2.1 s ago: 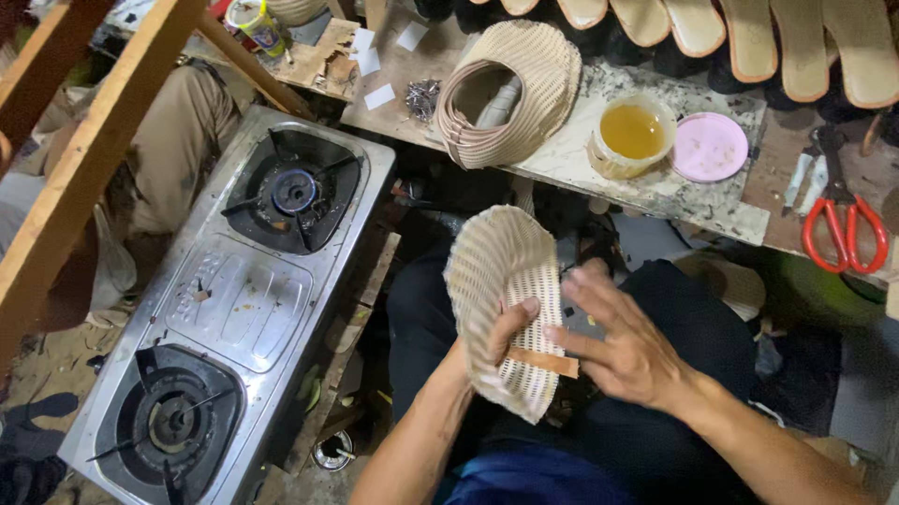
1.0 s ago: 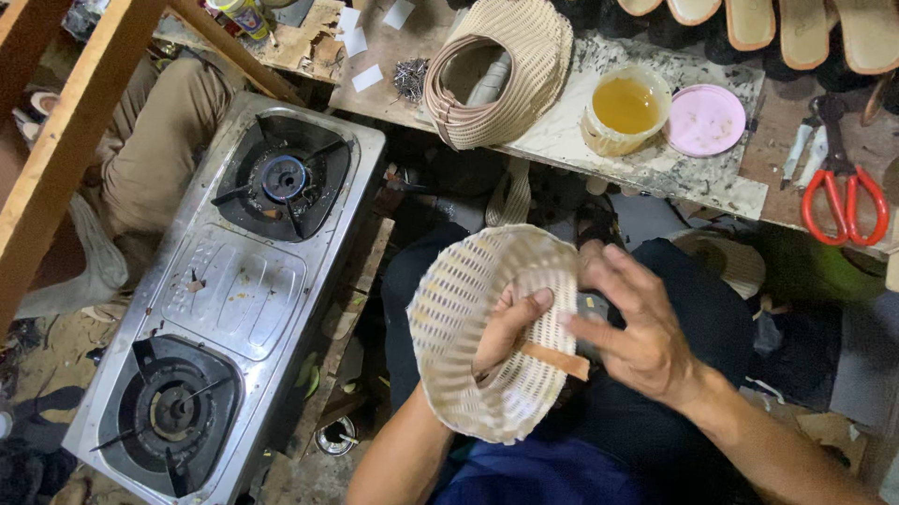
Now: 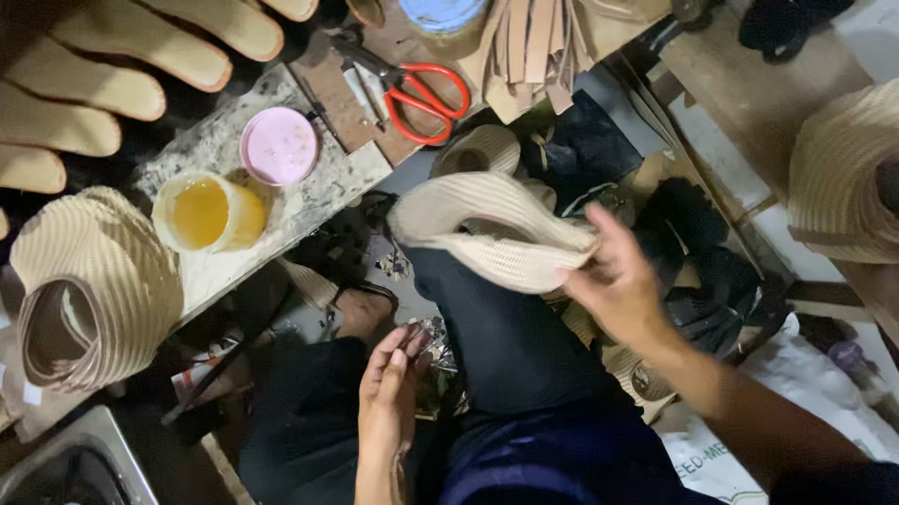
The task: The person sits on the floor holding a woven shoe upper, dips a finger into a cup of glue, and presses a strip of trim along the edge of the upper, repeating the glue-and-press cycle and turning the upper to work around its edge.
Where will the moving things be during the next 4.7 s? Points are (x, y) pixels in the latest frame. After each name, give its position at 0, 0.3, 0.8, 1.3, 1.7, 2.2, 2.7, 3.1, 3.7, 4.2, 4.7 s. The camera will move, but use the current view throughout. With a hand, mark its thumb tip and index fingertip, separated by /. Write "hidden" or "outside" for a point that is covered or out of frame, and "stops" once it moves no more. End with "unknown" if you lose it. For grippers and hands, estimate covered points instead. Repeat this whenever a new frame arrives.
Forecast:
cream woven shoe upper with tan tab: (492, 231) (563, 225) (527, 211) (519, 205) (512, 206) (512, 206) (513, 205) (513, 205) (513, 205) hidden hidden
cream woven shoe upper with tan tab: (309, 285) (309, 285) hidden hidden hidden hidden hidden (364, 302) (434, 407) (314, 443) (336, 382)
left hand: (398, 354)/(406, 330) (390, 357)/(397, 335) (361, 387)/(364, 367) (370, 369)/(374, 354) (373, 363)/(378, 350) (364, 334)/(366, 326) (310, 284)/(297, 269) (337, 326)/(332, 321) (377, 398)/(378, 399) (319, 410)/(330, 395) (279, 423)/(287, 393)
right hand: (565, 279)/(598, 215) (581, 251)/(614, 221) (514, 224)/(558, 205) (485, 240)/(491, 191) (461, 236)/(467, 201) (500, 238)/(505, 204) (451, 266)/(445, 221) (415, 306)/(398, 272) (361, 387)/(331, 333) (223, 262)/(191, 209) (323, 394)/(273, 406)

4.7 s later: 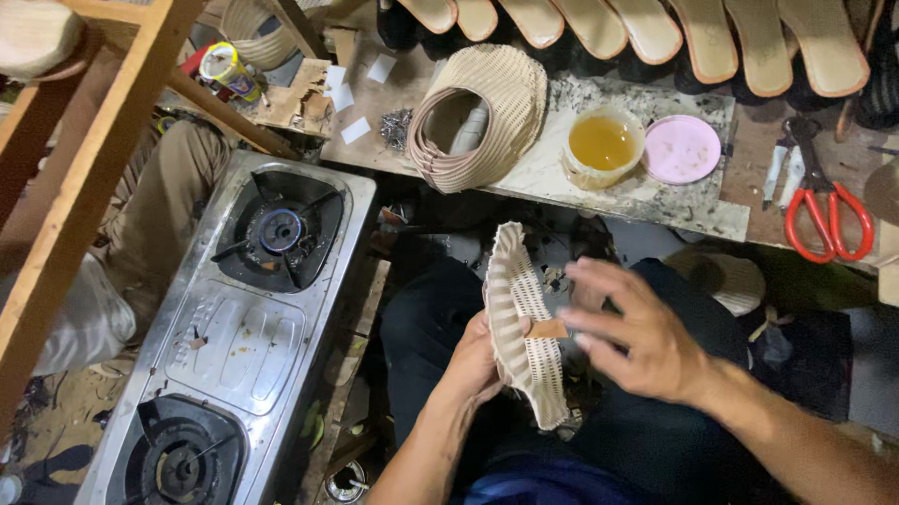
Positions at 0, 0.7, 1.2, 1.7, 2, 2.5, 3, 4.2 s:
cream woven shoe upper with tan tab: (523, 325) (550, 349) (473, 371) (478, 383) (450, 392) (509, 386) (521, 377) (488, 374)
left hand: (526, 321)/(537, 306) (541, 331)/(557, 318) (530, 330)/(547, 321) (488, 303)/(500, 299) (470, 309)/(493, 302) (534, 303)/(541, 287) (533, 302)/(545, 285) (484, 281)/(508, 274)
right hand: (590, 339)/(565, 312) (601, 356)/(573, 339) (605, 334)/(577, 329) (594, 186)/(608, 144) (597, 187)/(614, 176) (589, 335)/(561, 310) (589, 341)/(558, 337) (591, 203)/(611, 198)

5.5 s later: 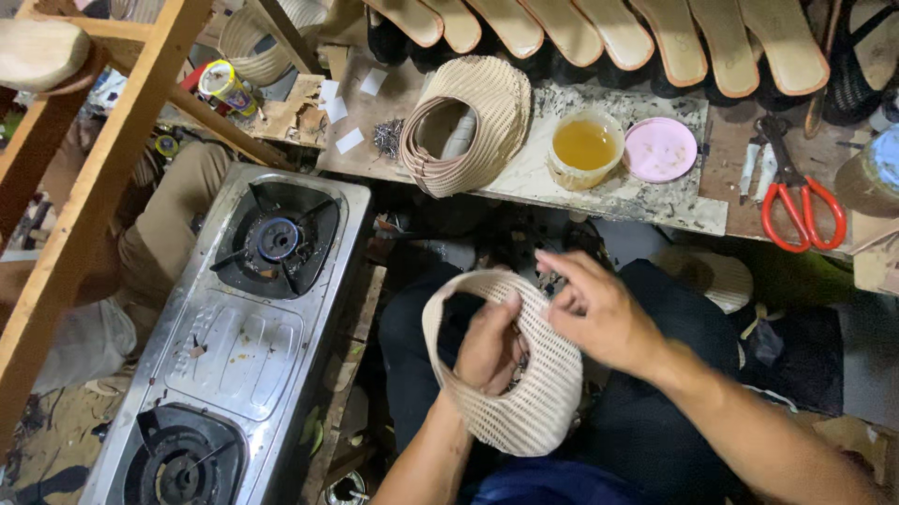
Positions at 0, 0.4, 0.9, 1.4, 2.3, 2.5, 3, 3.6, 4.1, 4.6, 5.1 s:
cream woven shoe upper with tan tab: (517, 368) (490, 373) (504, 369) (489, 365) (477, 361) (487, 357) (495, 367) (500, 367) (495, 373) (480, 379) (506, 386)
left hand: (506, 296)/(527, 291) (494, 308)/(509, 303) (516, 307)/(535, 304) (488, 296)/(508, 283) (488, 315)/(507, 316) (505, 313)/(524, 316) (521, 325)/(538, 329) (516, 316)/(535, 320) (514, 324)/(533, 331) (498, 331)/(520, 338) (531, 341)/(550, 341)
right hand: (548, 313)/(541, 263) (579, 175)/(596, 165) (565, 321)/(537, 297) (566, 336)/(542, 319) (577, 216)/(590, 205) (567, 332)/(550, 306) (583, 343)/(563, 334) (583, 338)/(554, 318) (564, 301)/(558, 263) (572, 183)/(586, 146) (589, 333)/(555, 311)

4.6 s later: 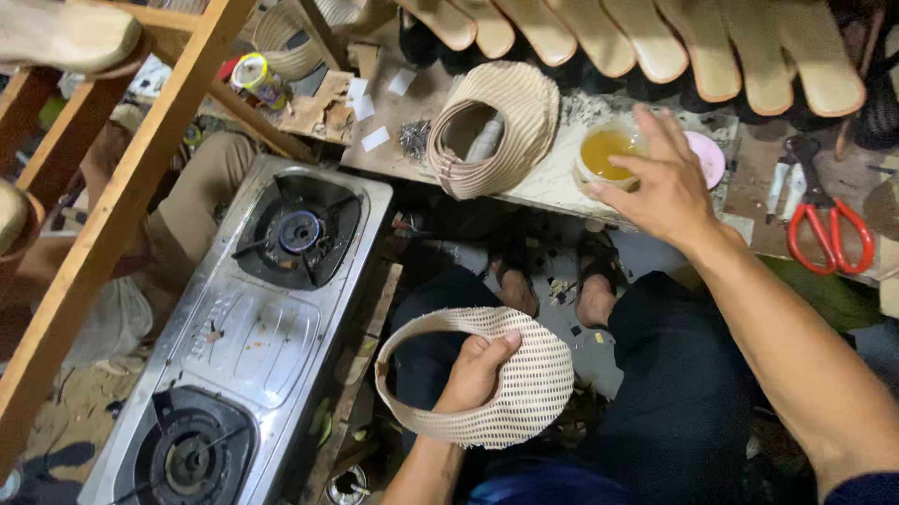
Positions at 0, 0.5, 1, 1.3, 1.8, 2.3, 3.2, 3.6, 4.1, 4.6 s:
cream woven shoe upper with tan tab: (494, 382) (520, 390) (520, 396) (515, 399) (509, 389) (509, 398) (490, 388) (485, 399) (492, 398) (501, 412)
left hand: (515, 335)/(536, 343) (548, 347)/(567, 348) (550, 357)/(566, 367) (549, 353)/(562, 349) (542, 348)/(560, 344) (544, 361)/(564, 362) (525, 342)/(538, 334) (500, 341)/(520, 335) (518, 351)/(536, 333) (531, 363)/(549, 372)
right hand: (597, 192)/(613, 156) (606, 343)/(574, 319) (605, 344)/(571, 326) (585, 367)/(585, 310) (596, 358)/(568, 331) (594, 357)/(567, 337) (561, 346)/(556, 284) (587, 192)/(606, 149) (577, 335)/(556, 313) (588, 329)/(563, 307)

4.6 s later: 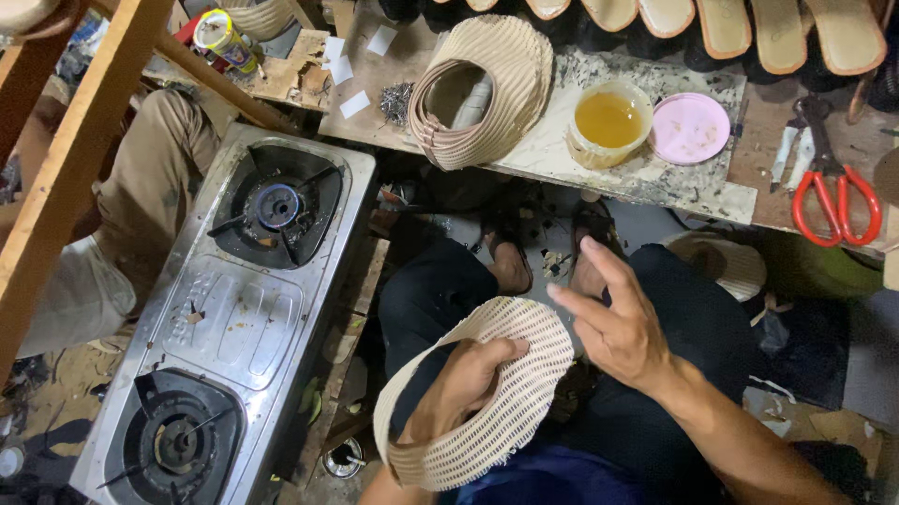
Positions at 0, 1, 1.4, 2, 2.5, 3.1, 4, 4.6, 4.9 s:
cream woven shoe upper with tan tab: (489, 393) (494, 362) (509, 369) (510, 365) (507, 343) (494, 344) (502, 352) (497, 340) (490, 342)
left hand: (519, 343)/(538, 352) (492, 308)/(507, 284) (514, 314)/(532, 295) (500, 315)/(504, 290) (512, 296)/(522, 286) (498, 305)/(505, 290) (509, 314)/(515, 285) (507, 305)/(514, 296) (500, 305)/(505, 294)
right hand: (579, 308)/(553, 287) (554, 284)/(531, 258) (579, 284)/(547, 266) (583, 304)/(558, 269) (567, 242)/(571, 203) (579, 238)/(580, 220) (573, 300)/(551, 268) (581, 162)/(602, 110) (594, 189)/(608, 189)

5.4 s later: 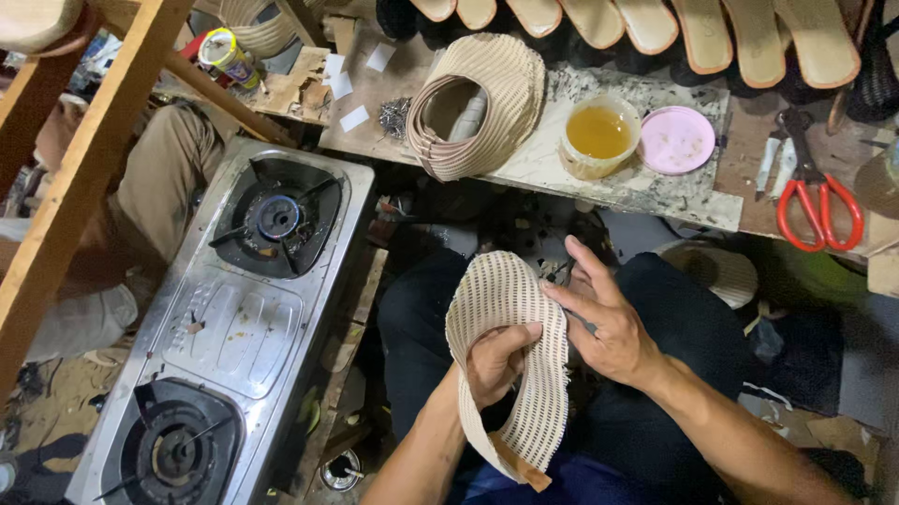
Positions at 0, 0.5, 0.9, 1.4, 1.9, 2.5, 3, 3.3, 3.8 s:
cream woven shoe upper with tan tab: (508, 359) (499, 350) (500, 337) (492, 342) (487, 329) (497, 332) (476, 346) (448, 323) (462, 316)
left hand: (535, 327)/(546, 317) (520, 317)/(529, 309) (515, 302)/(525, 293) (511, 316)/(514, 331) (511, 302)/(527, 309) (524, 307)/(538, 309) (524, 315)/(535, 315) (505, 320)/(516, 316) (503, 305)/(516, 301)
right hand: (564, 316)/(545, 289) (574, 320)/(553, 312) (559, 344)/(552, 311) (583, 173)/(596, 123) (560, 327)/(548, 295) (579, 332)/(553, 316) (550, 332)/(547, 282) (591, 192)/(600, 154) (575, 249)/(578, 233)

